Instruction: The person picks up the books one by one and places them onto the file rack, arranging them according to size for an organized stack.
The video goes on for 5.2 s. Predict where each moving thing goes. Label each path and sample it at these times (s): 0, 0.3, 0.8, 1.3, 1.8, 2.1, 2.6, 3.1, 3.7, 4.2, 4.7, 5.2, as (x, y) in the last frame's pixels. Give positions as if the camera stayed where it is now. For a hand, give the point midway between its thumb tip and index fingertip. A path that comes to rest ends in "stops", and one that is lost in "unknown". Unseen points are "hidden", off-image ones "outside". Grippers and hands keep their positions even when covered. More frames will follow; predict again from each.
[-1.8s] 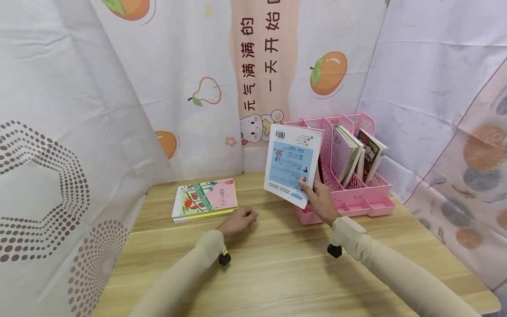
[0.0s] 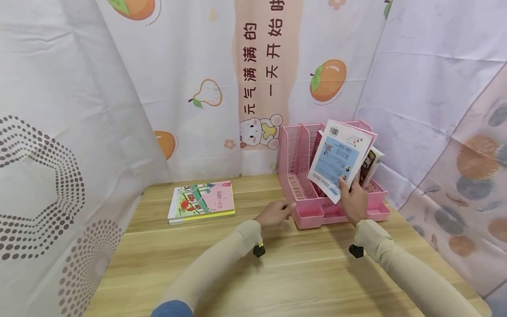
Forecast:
white book with blue cover panel: (340, 161) (344, 155) (330, 157) (322, 156) (319, 158) (319, 161) stops
left hand: (299, 211) (300, 208) (303, 208) (302, 207) (302, 206) (302, 206) (302, 206) (291, 204) (264, 198) (246, 196) (228, 199) (211, 205)
right hand: (348, 177) (353, 173) (343, 179) (336, 176) (333, 178) (331, 175) (329, 177) (321, 181) (299, 176) (281, 180) (264, 188) (250, 195)

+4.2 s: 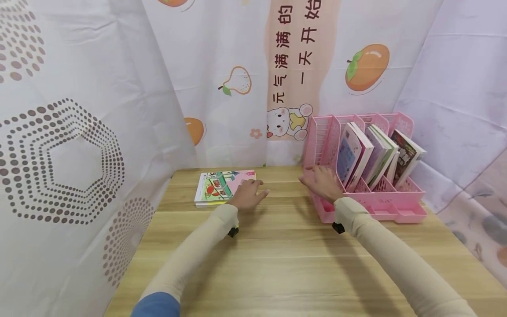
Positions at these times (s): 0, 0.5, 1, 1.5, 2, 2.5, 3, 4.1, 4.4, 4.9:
pink book with house illustration: (225, 186) (225, 186) (225, 186) (225, 186) (228, 185) (233, 186) (236, 189) (242, 199) (245, 200) (247, 199)
left hand: (270, 187) (252, 188) (236, 193) (216, 193) (213, 205) (228, 220) (220, 194) (226, 214) (227, 215) (233, 215)
right hand: (308, 173) (289, 180) (275, 186) (268, 192) (268, 195) (269, 196) (274, 195) (263, 211) (257, 211) (259, 209)

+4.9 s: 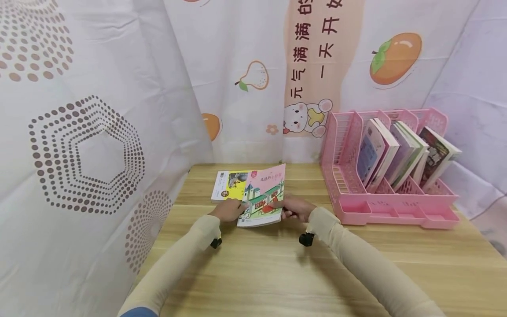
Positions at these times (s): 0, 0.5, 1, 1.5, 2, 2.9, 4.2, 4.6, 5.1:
pink book with house illustration: (262, 196) (272, 182) (283, 172) (294, 168) (304, 163) (329, 157) (357, 156) (375, 150) (386, 146)
left hand: (248, 212) (252, 208) (254, 209) (260, 208) (267, 207) (279, 204) (306, 207) (317, 207) (333, 202)
right hand: (274, 207) (283, 200) (292, 194) (299, 191) (308, 185) (330, 183) (359, 187) (370, 177) (382, 184)

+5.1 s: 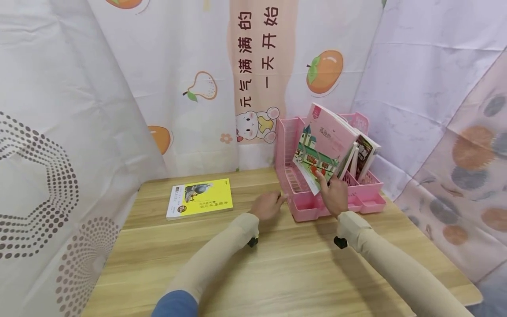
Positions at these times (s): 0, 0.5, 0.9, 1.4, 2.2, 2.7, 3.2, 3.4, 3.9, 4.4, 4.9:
pink book with house illustration: (326, 146) (323, 148) (314, 148) (300, 148) (298, 152) (298, 152) (293, 151) (293, 151) (280, 156) stops
left hand: (288, 201) (298, 198) (299, 196) (300, 196) (298, 197) (297, 197) (292, 198) (285, 199) (271, 192) (253, 193) (237, 193)
right hand: (326, 180) (326, 179) (322, 176) (315, 175) (313, 171) (312, 172) (308, 176) (305, 176) (290, 172) (276, 175) (262, 180)

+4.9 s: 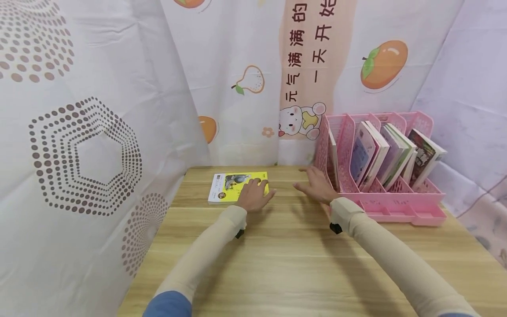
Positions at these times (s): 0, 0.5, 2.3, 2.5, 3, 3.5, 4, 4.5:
yellow book: (237, 186) (237, 186) (244, 192) (244, 194) (244, 194) (249, 201) (250, 199) (252, 197)
left hand: (275, 187) (255, 189) unknown
right hand: (302, 177) (289, 180) (274, 202) (273, 203) (273, 200) (279, 197) (269, 195) (258, 204)

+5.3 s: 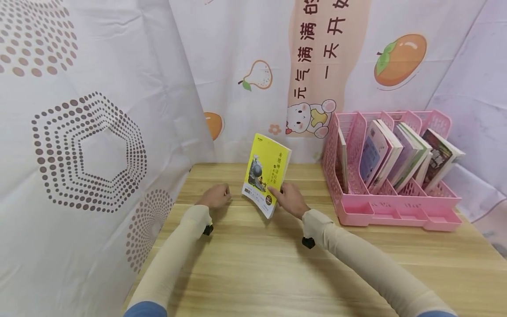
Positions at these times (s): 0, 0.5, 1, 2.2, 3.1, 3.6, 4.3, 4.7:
yellow book: (266, 173) (278, 167) (286, 163) (319, 157) (344, 154) (365, 151) (385, 149) (387, 148)
left hand: (234, 197) (237, 197) (243, 196) (265, 198) (276, 202) (285, 205) (308, 205) (334, 201)
right hand: (272, 188) (283, 183) (292, 180) (323, 175) (347, 173) (365, 175) (383, 171) (385, 170)

